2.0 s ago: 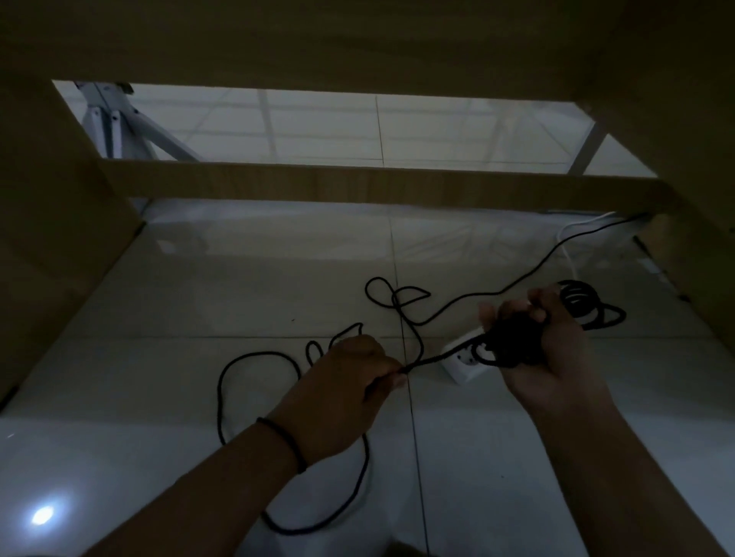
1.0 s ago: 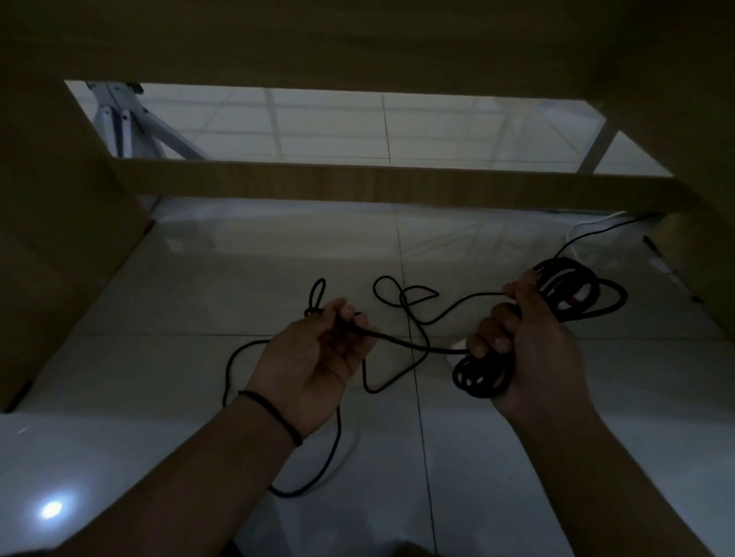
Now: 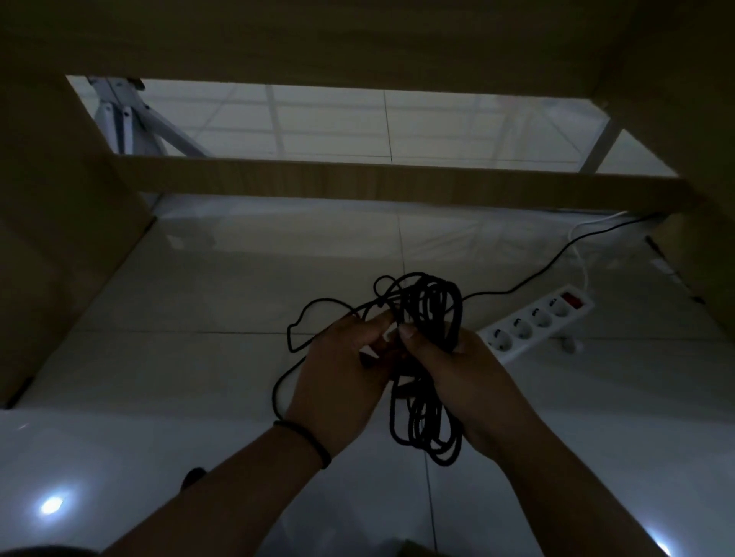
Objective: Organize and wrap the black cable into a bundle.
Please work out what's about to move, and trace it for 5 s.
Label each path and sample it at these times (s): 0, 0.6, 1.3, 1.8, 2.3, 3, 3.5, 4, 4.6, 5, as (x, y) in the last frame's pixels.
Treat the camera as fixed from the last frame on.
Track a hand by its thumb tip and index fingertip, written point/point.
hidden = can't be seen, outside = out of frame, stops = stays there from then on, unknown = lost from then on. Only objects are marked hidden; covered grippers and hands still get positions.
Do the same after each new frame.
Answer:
black cable: (425, 345) (466, 337) (521, 305) (479, 328) (473, 329) (479, 328) (472, 346) (526, 308) (489, 332) (497, 312)
left hand: (404, 346)/(419, 332) (391, 347)/(383, 312) (288, 293)/(295, 291) (373, 324)/(373, 291) (271, 269)/(284, 270) (377, 322)/(374, 256) (369, 316)/(369, 328) (302, 304)/(286, 278) (371, 304)/(376, 295) (280, 281)/(297, 263)
right hand: (400, 323)/(385, 323) (419, 319)/(415, 351) (488, 291)/(494, 323) (426, 320)/(457, 368) (459, 334)/(470, 361) (427, 329)/(448, 358) (409, 363)/(432, 384) (488, 301)/(485, 340) (434, 332)/(464, 373) (501, 317)/(495, 323)

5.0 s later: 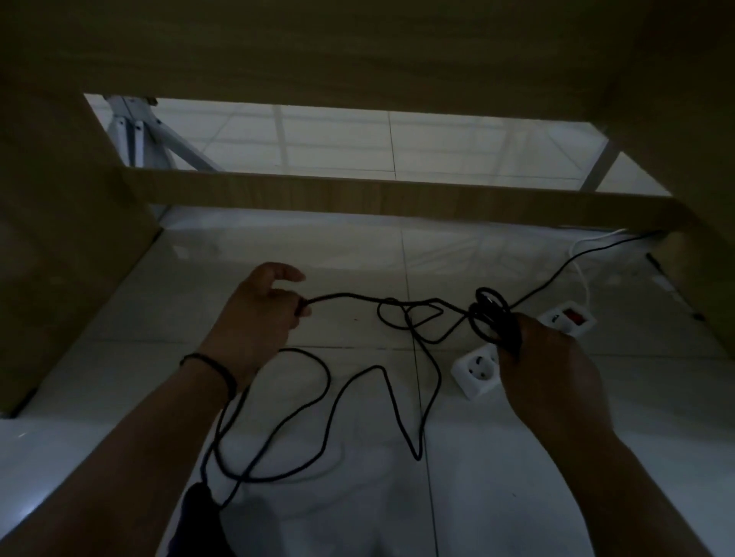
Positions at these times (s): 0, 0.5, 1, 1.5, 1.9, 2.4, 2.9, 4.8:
black cable: (503, 330) (450, 352) (451, 357) (440, 383) (462, 368) (526, 365) (442, 346) (406, 401)
left hand: (289, 296)/(306, 278) (379, 321)/(390, 307) (387, 302)/(411, 319) (431, 334)/(429, 351) (438, 362)/(447, 364) (442, 397)/(445, 427) (471, 373)/(453, 333) (380, 413)/(390, 410)
right hand: (506, 334)/(500, 340) (442, 347)/(428, 332) (422, 361)/(415, 380) (420, 353)/(435, 372) (455, 307)/(440, 333) (561, 292)/(538, 310) (415, 351)/(416, 347) (417, 435)/(410, 439)

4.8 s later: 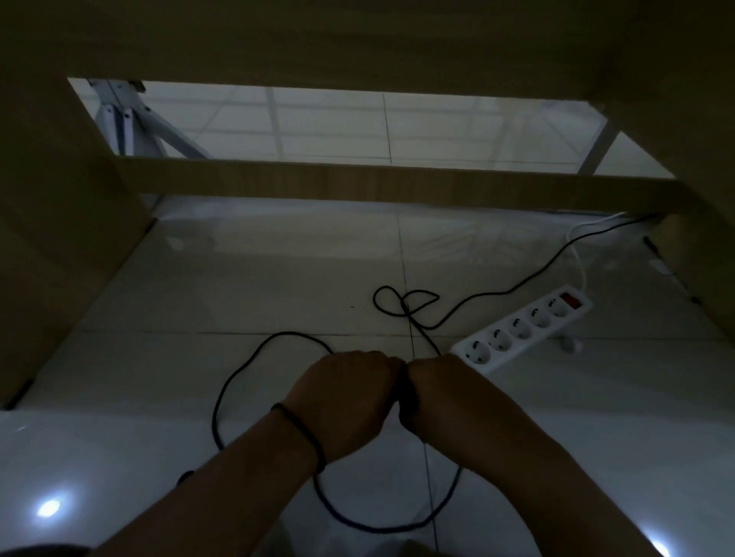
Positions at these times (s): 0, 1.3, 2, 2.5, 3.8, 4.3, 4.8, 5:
black cable: (402, 385) (359, 336) (361, 346) (369, 355) (337, 328) (263, 315) (331, 342) (349, 361)
left hand: (375, 396)/(386, 393) (393, 318)/(391, 347) (386, 298)/(375, 331) (385, 300)/(422, 336) (345, 267)/(347, 306) (250, 242)/(256, 273) (360, 284)/(369, 306) (389, 312)/(400, 344)
right hand: (413, 418)/(406, 422) (399, 314)/(393, 281) (404, 312)/(393, 308) (382, 336)/(366, 322) (352, 357)/(369, 380) (393, 364)/(389, 384) (390, 349)/(379, 351) (392, 347)/(384, 350)

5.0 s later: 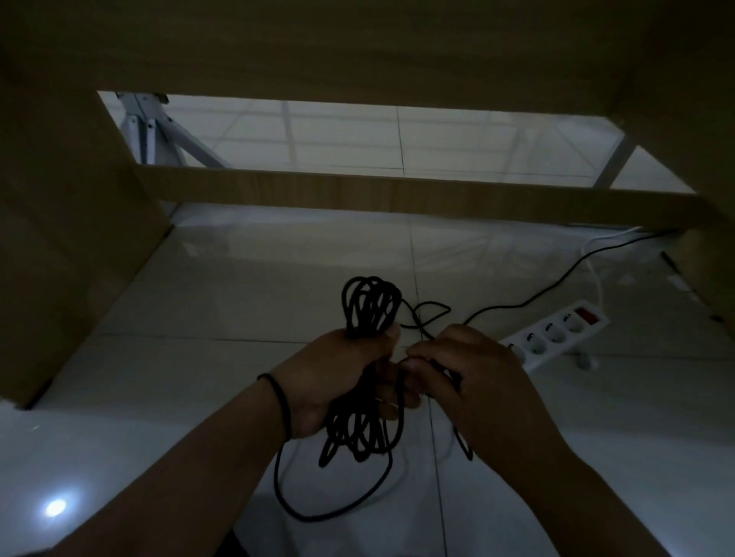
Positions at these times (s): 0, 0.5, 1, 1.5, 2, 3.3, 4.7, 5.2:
black cable: (365, 373) (314, 335) (330, 339) (368, 349) (354, 321) (416, 401) (424, 376) (438, 377)
left hand: (406, 325)/(417, 357) (357, 283)/(364, 314) (366, 291)/(371, 320) (413, 302)/(392, 350) (393, 308)/(379, 339) (380, 420)/(378, 431) (402, 388)/(408, 335) (376, 314)/(388, 330)
right hand: (410, 361)/(400, 363) (455, 350)/(450, 367) (470, 307)/(460, 332) (387, 356)/(371, 356) (378, 347)/(394, 326) (423, 427)/(420, 396) (420, 371)/(424, 384) (398, 360)/(402, 389)

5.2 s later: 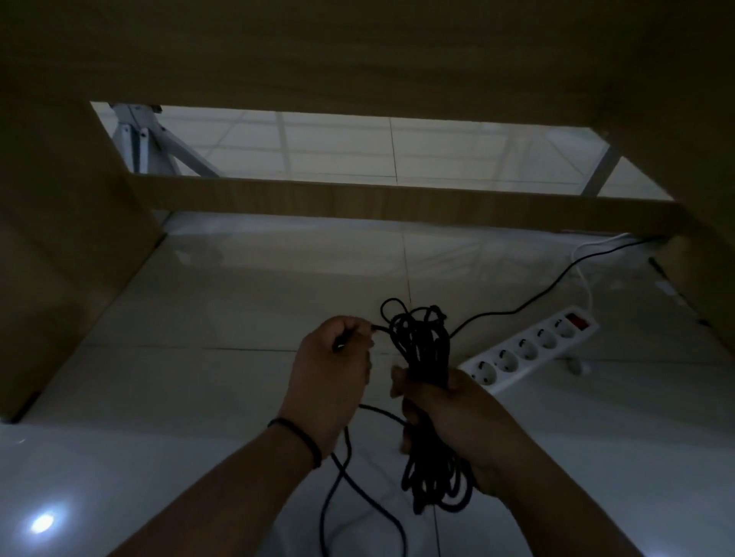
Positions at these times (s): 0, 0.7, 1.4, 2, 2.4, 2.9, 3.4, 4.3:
black cable: (428, 385) (432, 372) (451, 373) (494, 353) (532, 361) (533, 363) (487, 348) (456, 384)
left hand: (367, 322)/(379, 338) (390, 334)/(402, 342) (417, 360)/(421, 385) (425, 379)/(435, 405) (424, 392)/(440, 408) (413, 392)/(426, 393) (357, 337)/(336, 320) (336, 302)/(344, 337)
right hand: (388, 369)/(393, 398) (400, 344)/(396, 377) (435, 325)/(416, 347) (510, 305)/(485, 321) (554, 302)/(547, 328) (544, 289)/(531, 318) (446, 324)/(460, 367) (421, 385)/(440, 415)

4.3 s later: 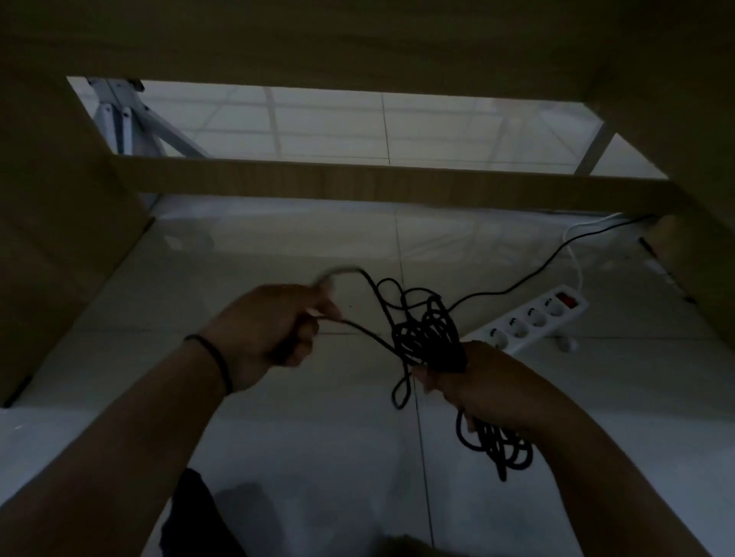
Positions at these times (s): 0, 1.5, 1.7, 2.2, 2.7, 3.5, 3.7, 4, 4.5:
black cable: (446, 358) (426, 354) (427, 350) (433, 350) (495, 328) (447, 328) (388, 375) (381, 370) (368, 359)
left hand: (326, 280)/(335, 314) (348, 287)/(356, 302) (387, 319)/(394, 288) (403, 344)/(432, 338) (423, 363)/(418, 309) (458, 351)/(430, 318) (423, 331)/(429, 335) (382, 317)/(388, 320) (367, 301)/(363, 315)
right hand: (411, 361)/(430, 389) (384, 337)/(416, 381) (402, 312)/(409, 360) (409, 305)/(392, 318) (506, 280)/(491, 292) (419, 326)/(414, 326) (380, 359)/(381, 348) (348, 382)/(359, 358) (367, 396)/(378, 405)

